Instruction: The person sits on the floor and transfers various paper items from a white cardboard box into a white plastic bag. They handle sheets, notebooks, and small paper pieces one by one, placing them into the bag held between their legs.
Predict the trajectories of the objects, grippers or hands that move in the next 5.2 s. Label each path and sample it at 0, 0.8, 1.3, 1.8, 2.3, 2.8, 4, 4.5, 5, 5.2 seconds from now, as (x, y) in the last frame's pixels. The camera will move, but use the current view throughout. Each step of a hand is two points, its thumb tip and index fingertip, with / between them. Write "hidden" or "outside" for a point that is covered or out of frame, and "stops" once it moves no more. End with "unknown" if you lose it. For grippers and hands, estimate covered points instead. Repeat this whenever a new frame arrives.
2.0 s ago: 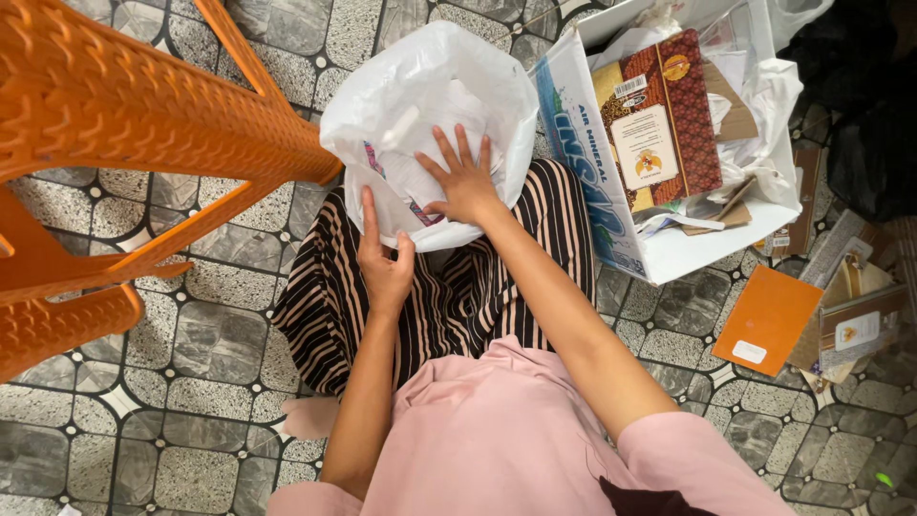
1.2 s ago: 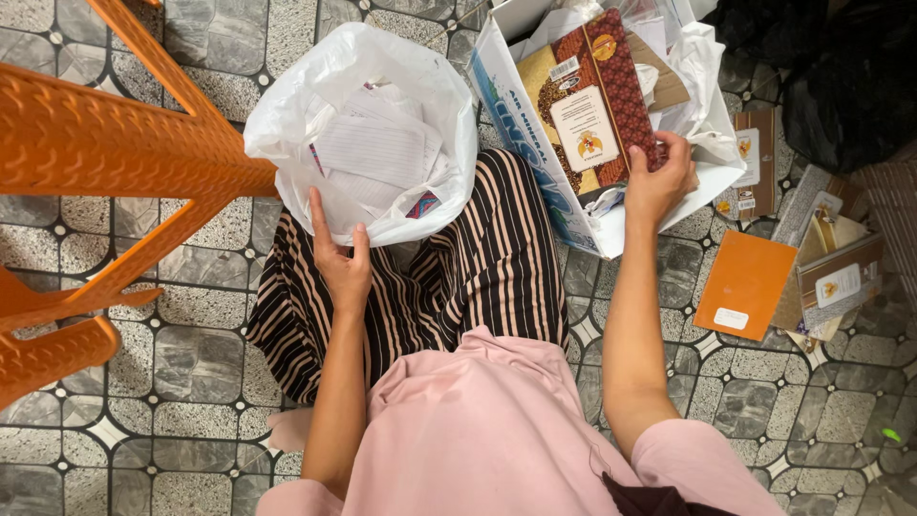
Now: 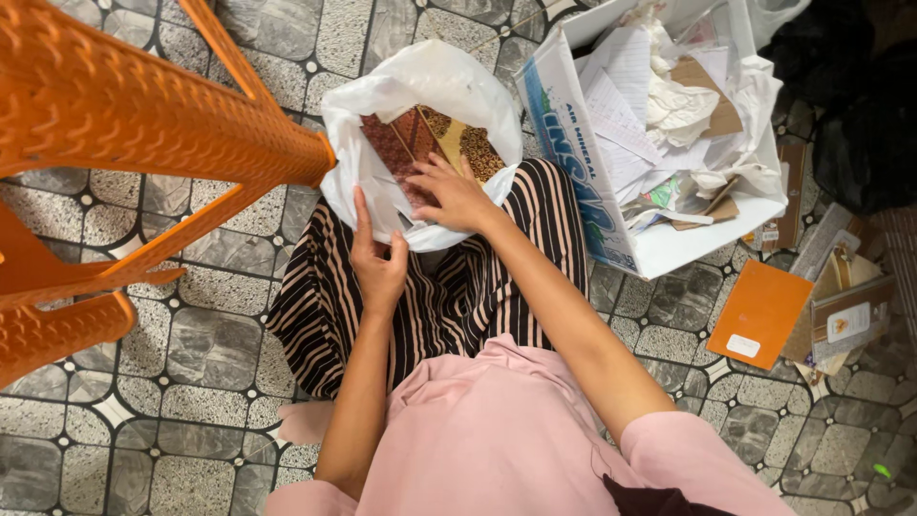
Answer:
white plastic bag: (421, 140) (422, 123) (428, 132) (428, 145) (432, 165) (432, 159) (434, 155) (435, 174) (436, 169) (423, 168)
batik-patterned notebook cover: (430, 151) (416, 117) (426, 135) (453, 186) (453, 186) (453, 186) (429, 169) (437, 173) stops
large lined paper sheet: (619, 122) (619, 122) (619, 122) (619, 122) (619, 122) (619, 122) (619, 122) (619, 122) (701, 121) (551, 164)
left hand: (398, 233)/(354, 187) (347, 100)/(339, 60) (382, 130)/(377, 73) (411, 195)/(395, 190) (387, 255)/(379, 257) (459, 274)/(445, 257) (384, 175)/(329, 115) (412, 239)/(367, 183) (414, 228)/(381, 178) (406, 218)/(377, 164)
right hand: (416, 219)/(411, 180) (425, 187)/(408, 120) (429, 204)/(405, 131) (473, 236)/(466, 218) (558, 247)/(550, 208) (501, 150)/(485, 121) (453, 226)/(426, 163) (631, 147)/(648, 121) (697, 168)/(713, 169) (606, 202)/(613, 186)

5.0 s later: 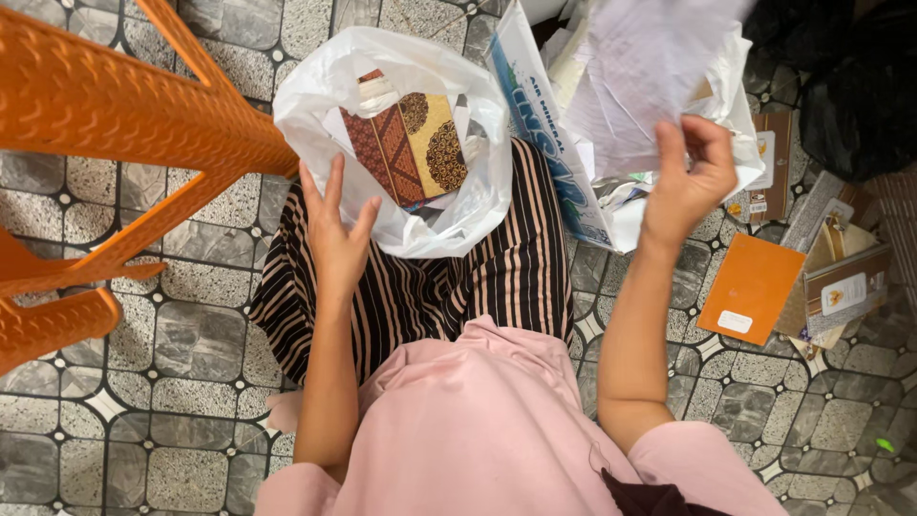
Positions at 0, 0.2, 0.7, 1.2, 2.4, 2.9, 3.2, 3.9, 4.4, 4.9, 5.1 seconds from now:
white plastic bag: (394, 140) (380, 140) (394, 121) (390, 128) (391, 122) (391, 131) stops
large lined paper sheet: (652, 72) (499, 123) (385, 124) (404, 101) stops
crumpled cream paper: (628, 65) (628, 65) (628, 65) (628, 65) (389, 151) stops
cream lined paper piece: hidden hidden hidden hidden (579, 71) (579, 71) (573, 75) (368, 129) (350, 117) stops
torn written paper piece: hidden hidden hidden hidden hidden hidden hidden (608, 81) (608, 81) (598, 79) (641, 80)
left hand: (377, 202)/(337, 151) (368, 192)/(332, 137) (358, 204)/(316, 143) (381, 211)/(316, 159) (367, 219)/(323, 163) (365, 213)/(297, 179) (364, 213)/(301, 179) (349, 216)/(315, 173) (355, 211)/(316, 170) stops
right hand: (656, 124)/(672, 124) (564, 164)/(571, 147) (408, 160)/(387, 119) (491, 146)/(482, 123) (407, 215)/(379, 166) (589, 97)/(607, 65) (584, 93)/(612, 67) (404, 182)/(389, 141) (568, 128)/(567, 112) (615, 99)/(641, 72) (657, 107)/(713, 77)

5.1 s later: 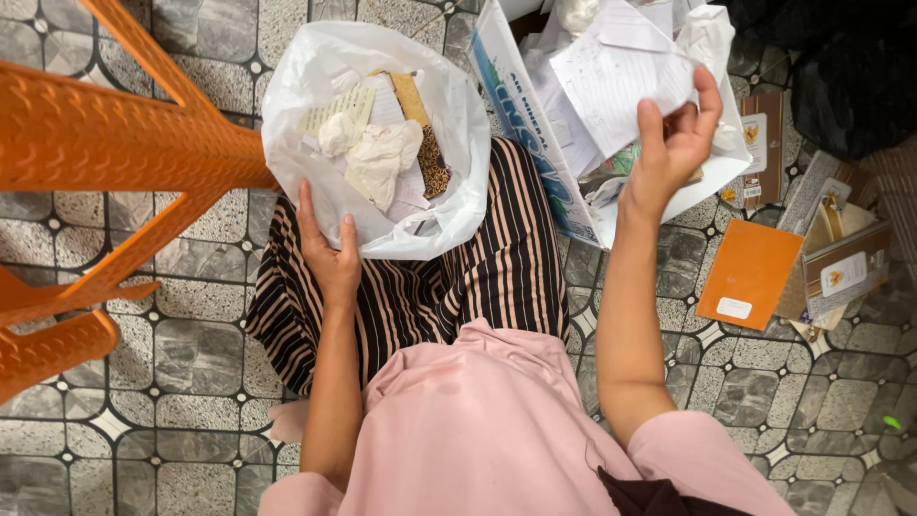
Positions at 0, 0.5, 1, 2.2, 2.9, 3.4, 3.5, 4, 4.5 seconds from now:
white plastic bag: (375, 139) (373, 137) (368, 138) (367, 150) (358, 151) (364, 151) (372, 147) (386, 121) (388, 118)
torn written paper piece: (623, 75) (372, 140) (367, 142) (367, 142) hidden hidden hidden hidden hidden
wrinkled white paper sheet: hidden (581, 97) (581, 97) (456, 84) (366, 174) (388, 166) (382, 160) (395, 125) (399, 138)
left hand: (347, 220)/(303, 183) (343, 222)/(298, 185) (346, 220)/(299, 181) (349, 222)/(301, 184) (337, 224)/(270, 200) (397, 202)/(395, 180) (406, 207)/(399, 171) (414, 183)/(392, 85) (345, 135)/(335, 115)
right hand: (641, 101)/(697, 67) (374, 212)/(365, 199) (449, 158)/(439, 138) (449, 185)/(454, 182) (419, 202)/(405, 195) (417, 102)/(420, 92) (441, 69)/(442, 66) (540, 34)/outside (419, 196)/(406, 159)

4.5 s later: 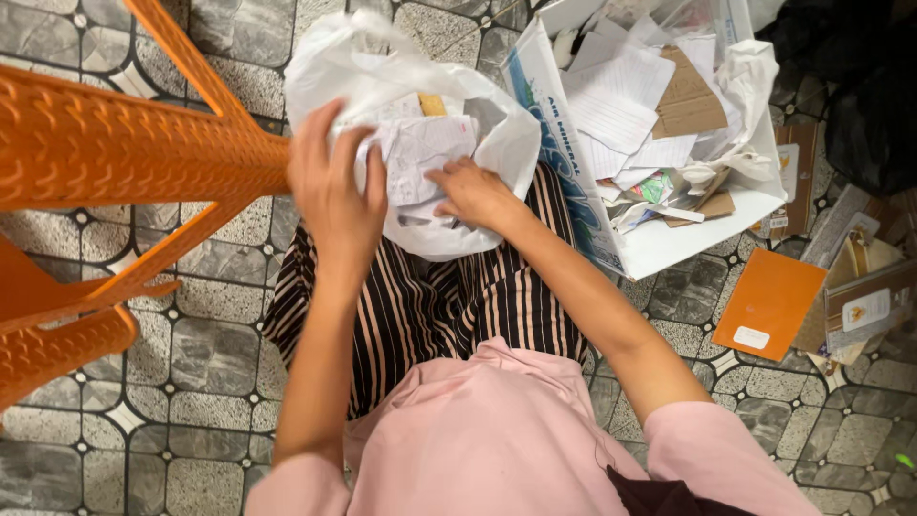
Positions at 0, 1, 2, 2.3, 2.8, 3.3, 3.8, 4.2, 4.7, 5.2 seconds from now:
white plastic bag: (415, 140) (418, 172) (407, 167) (419, 158) (422, 162) (424, 168) (407, 169) (406, 160) stops
wrinkled white paper sheet: (423, 158) (408, 184) (408, 184) (408, 184) (408, 184) (408, 184) (408, 184) hidden hidden hidden
small lined paper piece: (613, 115) (603, 113) (430, 151) stops
lined paper strip: hidden hidden (606, 102) (606, 102) (606, 102) (603, 98) (424, 162) (380, 166) (387, 175) (387, 175)
white lined paper sheet: hidden hidden hidden hidden hidden hidden (592, 110) (592, 110) (596, 98) (581, 95)
left hand: (373, 157)/(366, 137) (391, 252)/(341, 203) (332, 180)/(314, 125) (353, 202)/(351, 132) (343, 189)/(334, 123) (389, 247)/(367, 197) (372, 234)/(329, 179) (368, 239)/(308, 186) (395, 254)/(329, 205) (395, 261)/(338, 198)
right hand: (439, 215)/(428, 178) (583, 136)/(628, 78) (440, 188)/(417, 161) (458, 30)/(445, 24) (490, 295)/(469, 270) (584, 153)/(615, 97) (481, 202)/(462, 182) (413, 225)/(398, 198) (608, 124)/(616, 100) (575, 141)/(565, 112)

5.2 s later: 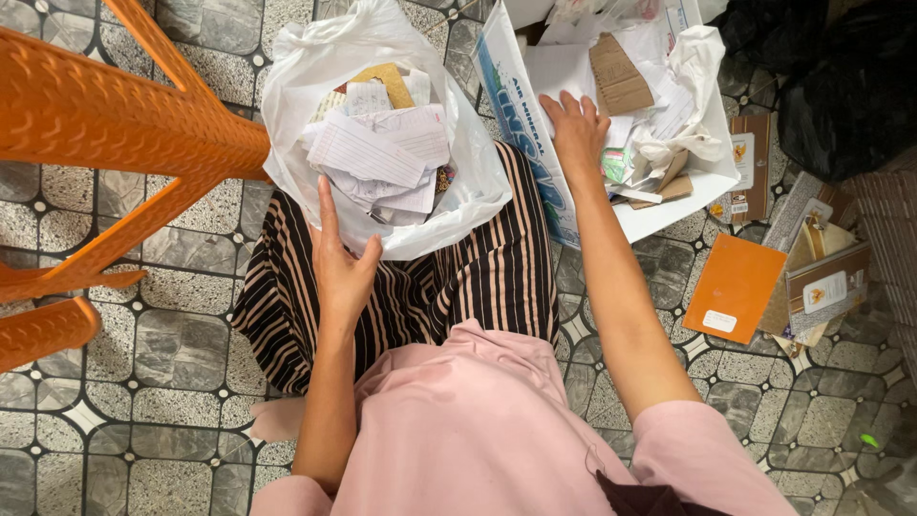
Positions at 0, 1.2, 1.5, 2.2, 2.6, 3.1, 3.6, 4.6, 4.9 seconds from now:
white plastic bag: (381, 136) (356, 140) (380, 136) (391, 101) (393, 103) (404, 114) (405, 152) (396, 130) (391, 130)
white lined paper sheet: (559, 79) (395, 146) (422, 152) (412, 117) stops
brown cardboard piece: (619, 75) (619, 75) (619, 75) (619, 75) (595, 67) (436, 138) (400, 153) stops
white paper scrap: hidden hidden hidden hidden hidden hidden hidden (558, 67) (443, 132)
left hand: (376, 241)/(316, 175) (336, 219)/(266, 155) (394, 165)/(398, 157) (397, 215)/(378, 151) (394, 197)/(366, 155) (441, 248)/(450, 231) (377, 219)/(362, 207) (376, 200)/(318, 118) (379, 196)/(318, 121)
right hand: (554, 127)/(544, 98) (425, 218)/(394, 187) (452, 219)/(446, 221) (594, 80)/(615, 42) (586, 102)/(629, 56) (450, 135)/(448, 83) (542, 165)/(531, 138) (552, 85)/(562, 48) (501, 163)/(496, 153)

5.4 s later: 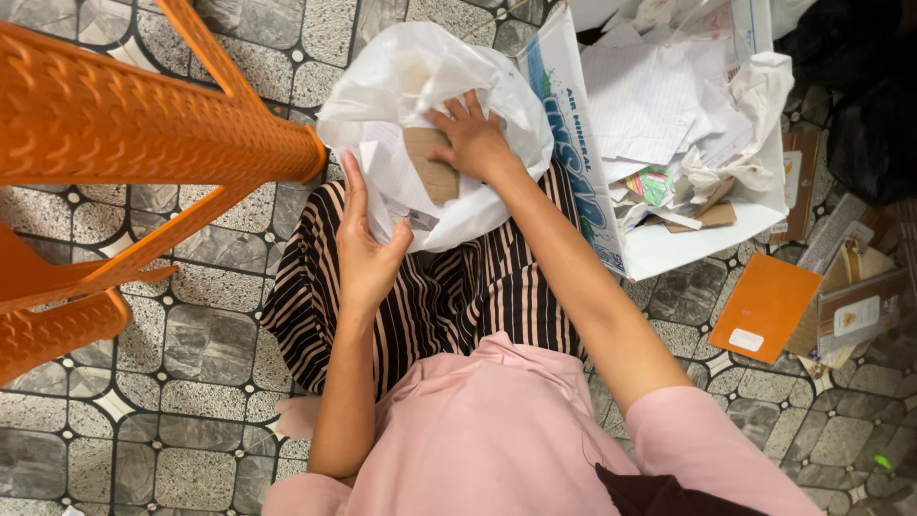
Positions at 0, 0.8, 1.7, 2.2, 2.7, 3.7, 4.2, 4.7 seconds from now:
white paper scrap: (466, 122) (484, 162) hidden hidden hidden hidden hidden hidden
paper sheet with blue stripes: (638, 100) (659, 99) (422, 146) (420, 136) stops
clear plastic wrapper: hidden hidden (631, 100) (634, 86) (440, 108) hidden hidden hidden
white handwritten paper: hidden hidden (690, 126) (690, 126) (690, 126) (690, 126) (671, 119) (690, 127)
left hand: (405, 222)/(342, 153) (419, 220)/(371, 172) (421, 241)/(369, 172) (420, 244)/(372, 175) (413, 241)/(358, 172) (431, 232)/(365, 172) (441, 234)/(375, 170) (429, 241)/(366, 179)
right hand: (428, 156)/(423, 111) (655, 127)/(671, 131) (473, 192)/(459, 157) (597, 114)/(657, 69) (428, 174)/(423, 113) (574, 121)/(576, 93) (623, 114)/(625, 108) (672, 100)/(682, 92)

